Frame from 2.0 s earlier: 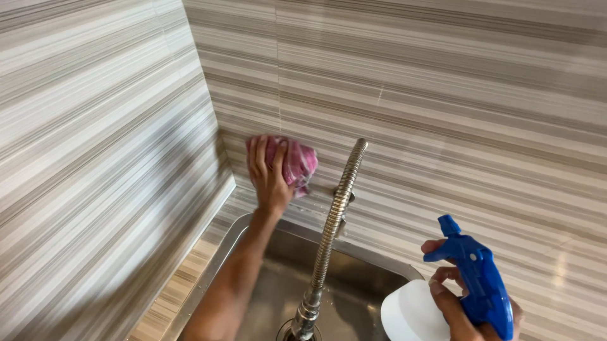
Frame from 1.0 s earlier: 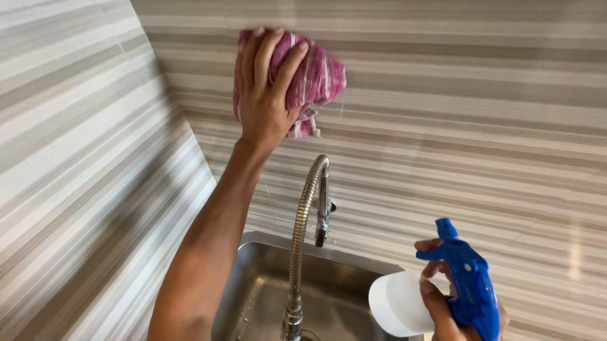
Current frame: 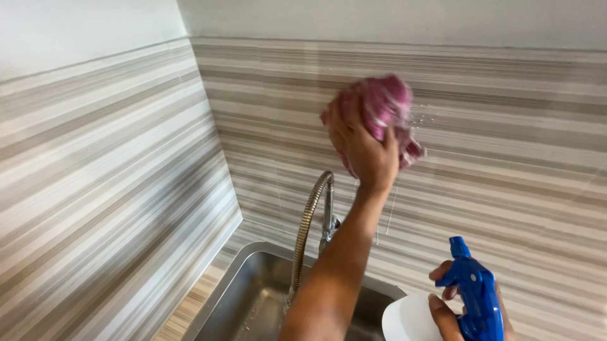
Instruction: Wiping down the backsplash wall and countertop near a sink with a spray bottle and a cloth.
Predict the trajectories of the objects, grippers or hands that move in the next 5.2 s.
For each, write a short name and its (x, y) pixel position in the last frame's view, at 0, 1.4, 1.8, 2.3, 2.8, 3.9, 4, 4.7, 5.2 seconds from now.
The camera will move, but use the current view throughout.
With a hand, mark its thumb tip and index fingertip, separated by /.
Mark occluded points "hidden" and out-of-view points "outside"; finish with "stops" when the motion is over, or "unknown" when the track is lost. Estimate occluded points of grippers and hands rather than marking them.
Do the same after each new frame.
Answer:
pink striped cloth: (377, 121) (362, 169) (366, 176) (398, 180) (371, 244) (370, 209) (373, 215) (363, 181) (363, 152)
white spray bottle with blue trigger: (449, 305) (485, 318) (483, 325) (487, 324) (485, 321) (501, 326) (503, 325) (485, 318) (489, 317)
left hand: (389, 113)/(350, 90) (377, 160)/(353, 142) (374, 172)/(366, 152) (423, 181)/(417, 160) (379, 240)/(355, 225) (384, 206)/(363, 190) (387, 211)/(364, 195) (389, 167)/(360, 148) (390, 139)/(354, 118)
right hand: (434, 297)/(449, 262) (470, 307)/(486, 281) (470, 315)/(473, 293) (473, 317)/(476, 292) (468, 309)/(488, 277) (489, 318)/(496, 305) (488, 317)/(496, 304) (469, 310)/(479, 275) (474, 307)/(480, 291)

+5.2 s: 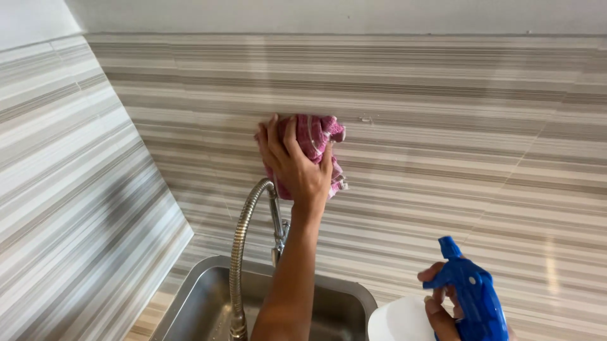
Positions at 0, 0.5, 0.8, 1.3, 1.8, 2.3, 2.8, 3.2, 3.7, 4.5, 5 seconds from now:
pink striped cloth: (305, 152) (331, 102) (300, 108) (308, 120) (324, 140) (308, 122) (313, 133) (330, 208) (347, 231) (356, 250) (367, 269)
white spray bottle with blue trigger: (444, 306) (467, 316) (455, 312) (449, 310) (448, 309) (446, 310) (452, 313) (461, 313) (461, 309) outside outside
left hand: (332, 135)/(291, 116) (365, 91)/(330, 56) (317, 85)/(290, 76) (326, 95)/(309, 78) (348, 131)/(331, 101) (334, 107)/(303, 80) (340, 121)/(311, 97) (358, 203)/(344, 185) (369, 235)/(359, 217) (370, 250)/(330, 236) (363, 258)/(339, 246)
right hand: (430, 297)/(434, 280) (465, 303)/(467, 305) (444, 302)/(446, 286) (434, 303)/(438, 282) (433, 304)/(445, 263) (430, 301)/(441, 266) (438, 304)/(450, 274) (450, 301)/(460, 274) (448, 298)/(459, 272) outside outside

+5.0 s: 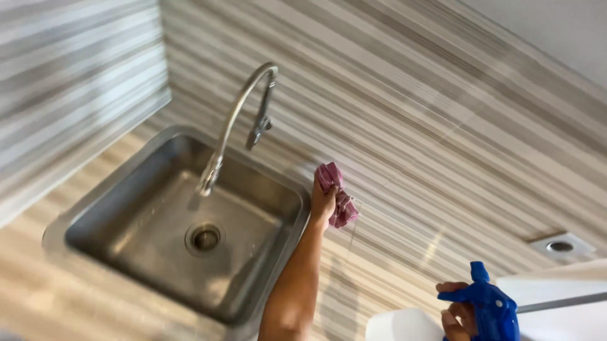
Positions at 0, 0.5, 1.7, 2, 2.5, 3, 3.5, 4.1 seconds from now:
pink striped cloth: (336, 195) (244, 298) (313, 244) (325, 254) (521, 136) (547, 122) (504, 126) (482, 148)
white spray bottle with blue trigger: (453, 317) outside outside outside outside outside outside outside
left hand: (337, 185)/(321, 169) (212, 271)/(248, 275) (305, 206)/(328, 198) (308, 207)/(340, 213) (528, 156)/(549, 79) (531, 142)/(579, 146) (496, 147)/(543, 145) (473, 180)/(516, 165)
right hand: (446, 312)/(456, 306) outside/(518, 318) outside outside outside outside/(487, 338) outside/(495, 340) (445, 338)/(490, 335)

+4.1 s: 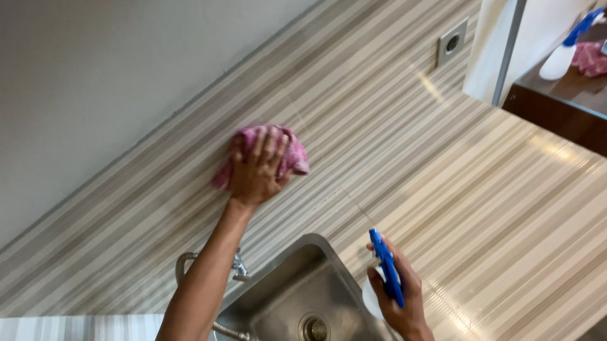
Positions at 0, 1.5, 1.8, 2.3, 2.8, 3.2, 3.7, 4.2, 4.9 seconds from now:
pink striped cloth: (263, 156) (297, 201) (271, 216) (253, 208) (262, 340) outside outside (238, 224) (254, 135)
white spray bottle with blue trigger: (382, 279) (381, 249) (379, 251) (378, 276) (398, 334) outside outside (411, 285) (389, 231)
left hand: (288, 165)/(284, 139) (310, 210)/(319, 197) (287, 226)/(292, 216) (272, 211)/(274, 193) (260, 338)/(226, 325) outside outside (260, 223)/(230, 203) (276, 133)/(275, 111)
right hand: (369, 270)/(380, 238) (382, 251)/(379, 221) (380, 257)/(378, 225) (379, 272)/(378, 240) (391, 317)/(381, 277) (473, 334)/(470, 305) (489, 326)/(482, 300) (396, 270)/(403, 239) (378, 225)/(389, 204)

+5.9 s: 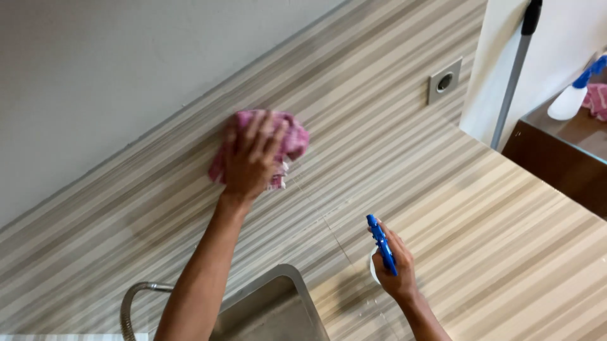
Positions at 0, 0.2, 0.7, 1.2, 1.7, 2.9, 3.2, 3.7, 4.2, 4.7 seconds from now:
pink striped cloth: (261, 147) (239, 120) (252, 139) (257, 180) (279, 210) (304, 218) (267, 268) (253, 294) (329, 288) (338, 324)
white spray bottle with blue trigger: (380, 253) (379, 252) (379, 250) (381, 252) (379, 252) (377, 252) (374, 253) (372, 307) (391, 340) outside
left hand: (283, 142)/(283, 121) (267, 111)/(255, 88) (275, 137)/(272, 117) (287, 180)/(286, 162) (293, 209)/(308, 198) (321, 230)/(324, 222) (279, 266)/(292, 258) (234, 289)/(218, 265) (325, 275)/(310, 252) outside/(348, 303)
right hand: (381, 252)/(378, 220) (382, 252)/(377, 220) (380, 251)/(377, 219) (381, 255)/(378, 222) (378, 254)/(375, 222) (377, 256)/(374, 224) (376, 258)/(374, 226) (372, 310)/(368, 263) (391, 334)/(384, 288) outside/(390, 306)

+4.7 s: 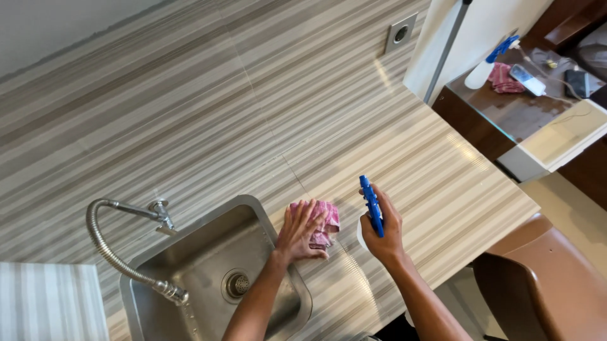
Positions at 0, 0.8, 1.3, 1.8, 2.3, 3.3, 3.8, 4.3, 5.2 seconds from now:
pink striped cloth: (315, 224) (324, 220) (324, 238) (297, 173) (296, 21) (277, 41) (286, 57) (306, 61) (319, 74)
white spray bottle with blue trigger: (370, 215) (398, 225) (442, 200) (437, 173) (407, 177) (398, 158) (399, 159) (400, 158) (401, 154)
left hand: (329, 260)/(324, 209) (335, 235)/(320, 206) (318, 226)/(306, 220) (303, 171)/(275, 163) (313, 18)/outside (304, 54)/(305, 28) (305, 68)/(315, 48) (325, 67)/(336, 50) (332, 74)/(339, 55)
right hand: (370, 214)/(370, 182) (398, 223)/(398, 185) (436, 192)/(439, 159) (426, 156)/(433, 141) (394, 161)/(405, 146) (394, 154)/(396, 135) (397, 157)/(397, 137) (399, 157)/(400, 136) (401, 152)/(402, 130)

